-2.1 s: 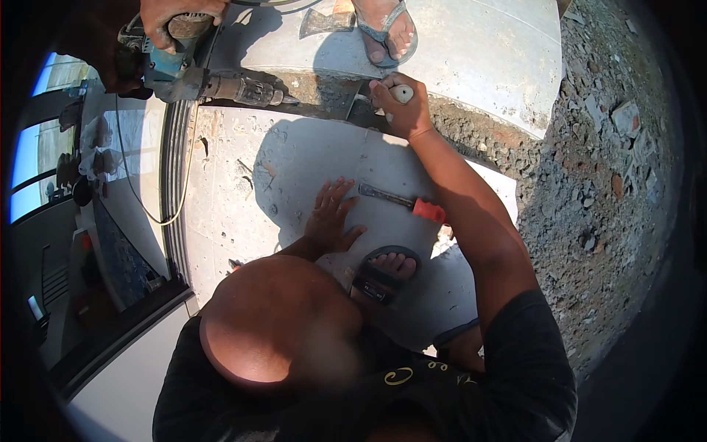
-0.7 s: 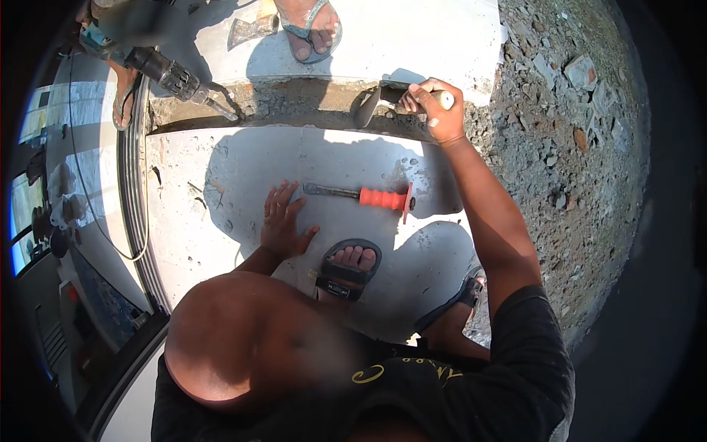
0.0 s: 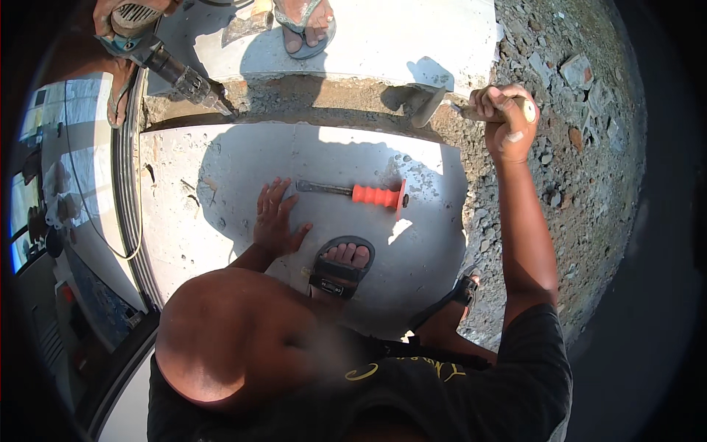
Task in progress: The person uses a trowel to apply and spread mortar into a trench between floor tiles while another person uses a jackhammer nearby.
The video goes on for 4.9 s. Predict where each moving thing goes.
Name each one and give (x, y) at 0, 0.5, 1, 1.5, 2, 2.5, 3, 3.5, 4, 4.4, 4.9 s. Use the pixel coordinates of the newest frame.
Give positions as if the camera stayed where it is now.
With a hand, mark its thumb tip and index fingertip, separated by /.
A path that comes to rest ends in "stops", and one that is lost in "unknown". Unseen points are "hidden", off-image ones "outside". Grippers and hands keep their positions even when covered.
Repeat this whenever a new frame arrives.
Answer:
metal trowel with wooden handle: (464, 109) (454, 112) (470, 110) (499, 133) (275, 84) (282, 83) (262, 87) (246, 90) (393, 95) (278, 87) (415, 100)
right hand: (491, 90)/(495, 100) (471, 99)/(473, 108) (502, 96)/(504, 106) (505, 115)/(510, 125) (277, 52)/(288, 61) (271, 60)/(282, 69) (259, 75)/(268, 82) (246, 78)/(255, 82) (389, 73)/(397, 84) (283, 61)/(290, 69) (422, 92)/(430, 100)

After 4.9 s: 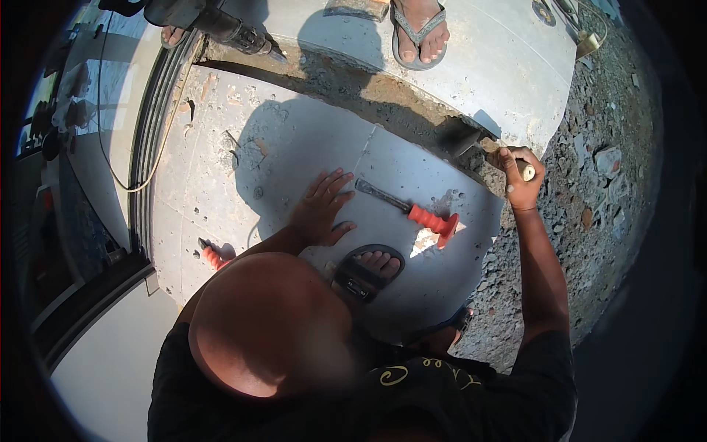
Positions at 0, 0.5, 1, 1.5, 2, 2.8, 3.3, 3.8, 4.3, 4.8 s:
metal trowel with wooden handle: (489, 150) (489, 151) (549, 200) (537, 195) (562, 254) (500, 237) (495, 252) (500, 257) stops
right hand: (498, 146)/(500, 156) (513, 144)/(514, 154) (572, 190)/(571, 199) (552, 191)/(552, 199) (564, 230)/(567, 242) (492, 216)/(499, 229) (473, 228)/(492, 232) stops

